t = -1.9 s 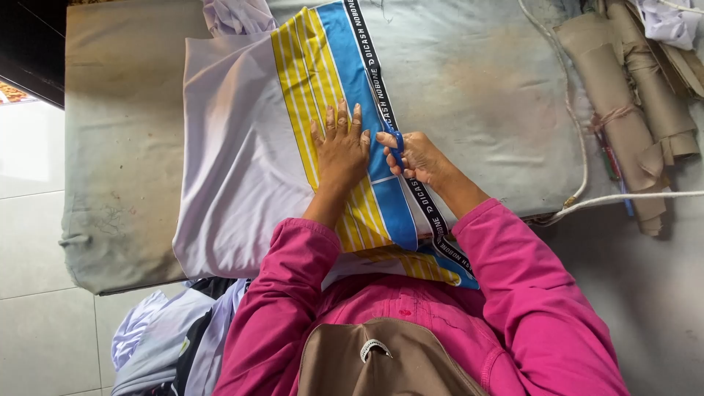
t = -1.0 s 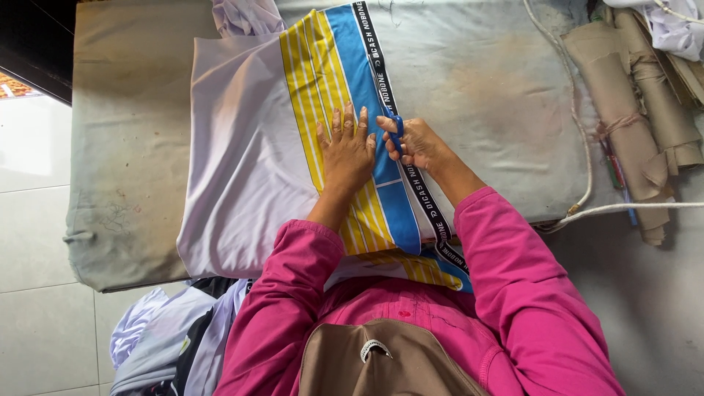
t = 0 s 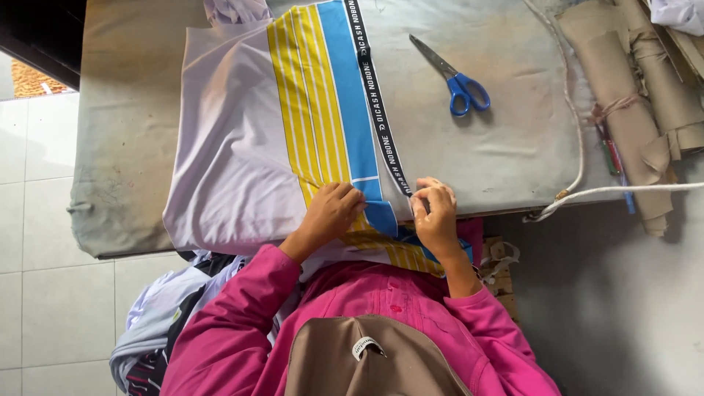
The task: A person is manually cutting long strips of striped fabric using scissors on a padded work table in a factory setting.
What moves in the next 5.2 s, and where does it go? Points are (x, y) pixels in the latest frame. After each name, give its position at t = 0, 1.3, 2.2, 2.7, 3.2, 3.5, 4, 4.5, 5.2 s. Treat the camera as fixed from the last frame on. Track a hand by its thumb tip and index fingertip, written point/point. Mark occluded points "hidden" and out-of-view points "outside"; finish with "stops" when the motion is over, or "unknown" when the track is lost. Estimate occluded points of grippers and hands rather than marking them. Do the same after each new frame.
blue-handled scissors: (453, 79) (453, 79) (495, 101) (435, 203) (428, 207) (428, 194) (419, 179) (410, 171) (404, 158)
yellow-striped, blue and white fabric: (295, 143) (335, 178) (328, 172) (339, 179) (335, 176) stops
black lettered fabric strip: (385, 132) (408, 156) stops
left hand: (364, 206)/(361, 202) (380, 80)/(380, 83) (436, 199)/(439, 166) (375, 82)/(368, 74) (399, 119)/(396, 92) (371, 113)/(361, 85) stops
right hand: (411, 198)/(416, 199) (456, 118)/(468, 103) (494, 121)/(484, 121) (445, 230)/(437, 231) (439, 220)/(427, 234) (439, 202)/(425, 225) (420, 185)/(418, 202) (413, 184)/(415, 200) (406, 169)/(406, 188)

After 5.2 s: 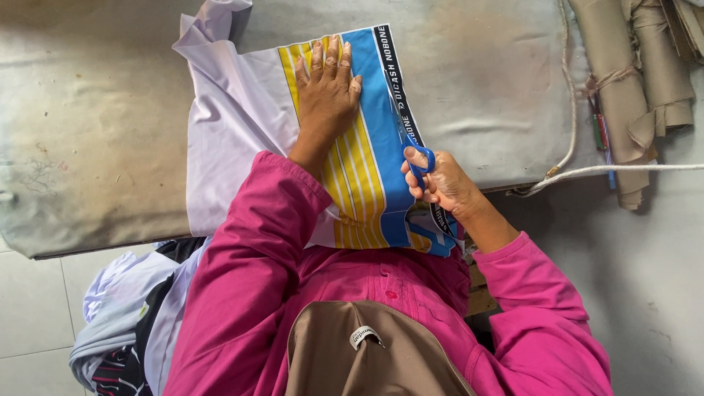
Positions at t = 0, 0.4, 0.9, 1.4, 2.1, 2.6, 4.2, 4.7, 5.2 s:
blue-handled scissors: (408, 139) (405, 125) (401, 119) (400, 112) (396, 91) (397, 87) (477, 56) stops
yellow-striped, blue and white fabric: (317, 152) (316, 151) (315, 151) (316, 149) (315, 150) (318, 150) (333, 165) stops
black lettered fabric strip: (409, 130) (409, 130) (409, 130) (409, 130) (409, 130) (409, 130) (656, 176) (483, 109) (399, 103)
left hand: (360, 78)/(348, 43) (359, 78)/(347, 43) (359, 78)/(347, 43) (359, 78)/(347, 43) (359, 78)/(347, 43) (360, 80)/(348, 44) (424, 215)/(427, 226) outside (336, 82)/(335, 63)
right hand: (407, 150)/(405, 170) (406, 131)/(400, 156) (401, 127)/(398, 149) (395, 124)/(395, 142) (391, 98)/(390, 122) (391, 96)/(394, 118) outside (428, 161)/(427, 159) (386, 81)/(385, 41)

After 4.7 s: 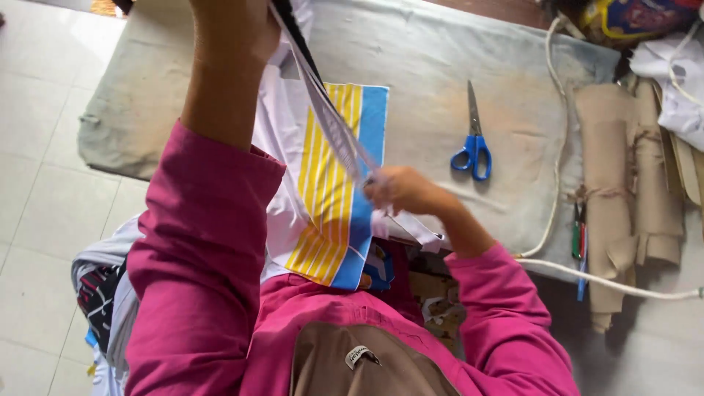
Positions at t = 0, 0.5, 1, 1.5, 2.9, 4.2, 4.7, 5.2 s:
yellow-striped, blue and white fabric: (321, 176) (321, 176) (306, 156) (307, 151) (278, 164) (297, 181) (269, 196) (361, 125)
black lettered fabric strip: (336, 130) (354, 134) (360, 130) (396, 50) (362, 145) hidden hidden hidden
left hand: (326, 33)/(321, 37) (336, 117)/(340, 104) (333, 133)/(346, 120) (356, 137)/(358, 120) (324, 209)/(345, 205) (240, 228)/(241, 217) (124, 213)/(110, 196) (318, 210)/(309, 191)
right hand: (373, 193)/(372, 191) (364, 124)/(372, 97) (395, 142)/(393, 134) outside (432, 115)/(431, 107) (362, 205)/(366, 201) (382, 205)/(381, 184) (332, 195)/(331, 182)

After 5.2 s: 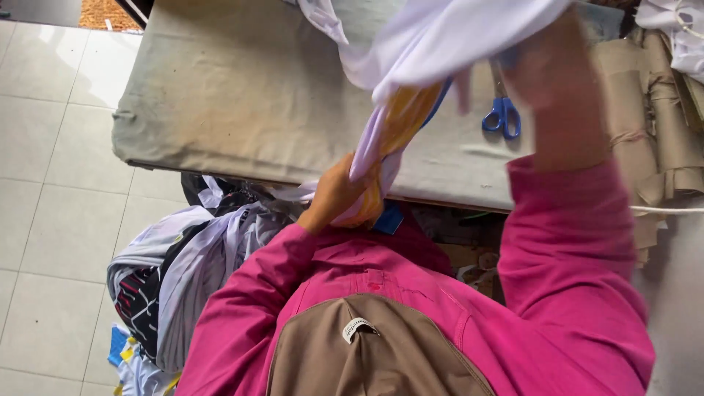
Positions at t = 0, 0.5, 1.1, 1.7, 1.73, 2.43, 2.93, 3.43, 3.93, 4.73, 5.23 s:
blue-handled scissors: (500, 99) (500, 99) (500, 99) (500, 99) (500, 99) (500, 99) (500, 99) (499, 95) (513, 112) (513, 112) (516, 129)
yellow-striped, blue and white fabric: (412, 88) (368, 128) (367, 54) (381, 84) (381, 82) (412, 67) outside (355, 67) (354, 75) (400, 49) (403, 59)
left hand: (370, 179)/(359, 161) (309, 125)/(310, 116) (244, 27)/outside (322, 157)/(308, 142) (327, 155)/(312, 138) (247, 108)/(255, 103) (150, 47)/(159, 41) (275, 156)/(274, 139) (197, 138)/(196, 133) (261, 85)/(256, 64) (219, 113)/(211, 116)
right hand: (396, 155)/(394, 143) (433, 111)/(436, 92) (515, 24)/outside (416, 108)/(424, 112) (414, 106)/(420, 111) (540, 27)/(533, 24) outside (488, 110)/(501, 102) (469, 94)/(471, 84) (534, 46)/(541, 26) (521, 151)/(535, 144)

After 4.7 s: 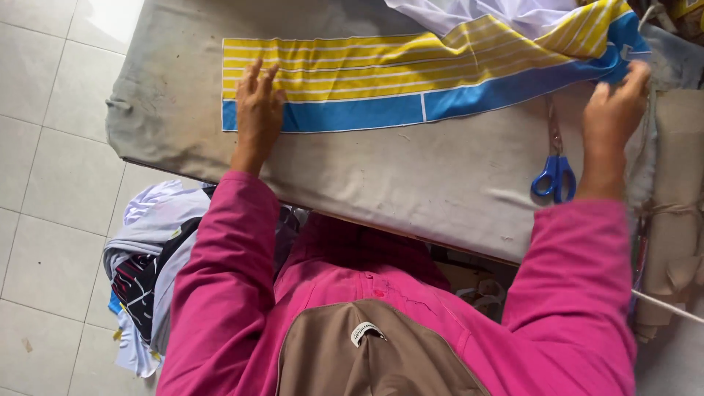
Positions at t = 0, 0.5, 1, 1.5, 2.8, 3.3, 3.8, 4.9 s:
blue-handled scissors: (556, 156) (556, 176) (557, 215) (501, 229) (385, 207) (384, 198) (382, 188) (557, 213)
yellow-striped, blue and white fabric: (445, 72) (445, 79) (416, 96) (398, 112) (387, 118) (386, 117) (387, 116) (392, 106)
left hand: (278, 93)/(275, 69) (227, 118)/(218, 120) (156, 173)/(148, 172) (340, 155)/(338, 128) (335, 156)/(332, 127) (334, 155)/(332, 127) (335, 154)/(332, 126) (242, 113)/(219, 91)
right hand: (604, 92)/(621, 72) (557, 209)/(575, 206) (548, 247)/(565, 245) (496, 273)/(484, 256) (375, 230)/(375, 244) (372, 220)/(372, 235) (368, 212)/(370, 226) (531, 241)/(546, 239)

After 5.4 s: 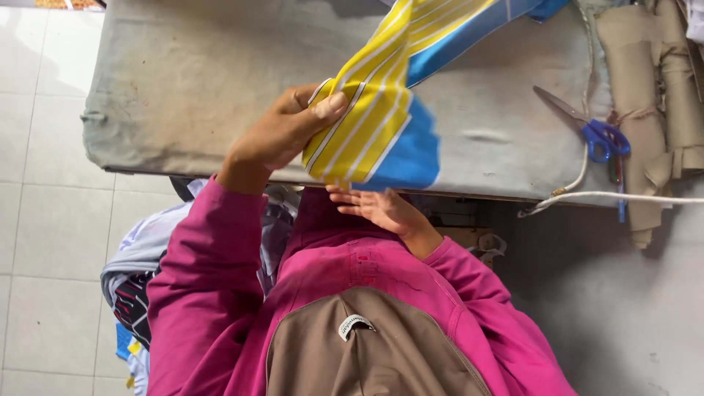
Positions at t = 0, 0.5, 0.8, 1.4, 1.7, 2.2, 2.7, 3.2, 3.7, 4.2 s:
yellow-striped, blue and white fabric: (385, 88) (442, 102) (362, 16) (350, 60) (394, 75) (404, 77) (402, 62) (405, 61) (406, 43) (398, 35)
left hand: (344, 105)/(350, 121) (364, 169)/(370, 180) (338, 77)/(345, 77) (348, 117)/(323, 96) (390, 156)/(367, 113) (387, 91)/(387, 71) (400, 17)/outside outside outside (435, 81)/(433, 46)
right hand: (368, 172)/(343, 178) (457, 68)/(435, 77) outside (389, 123)/(394, 117) (452, 144)/(455, 128) (464, 70)/(478, 45) outside (429, 10)/(433, 0) outside outside

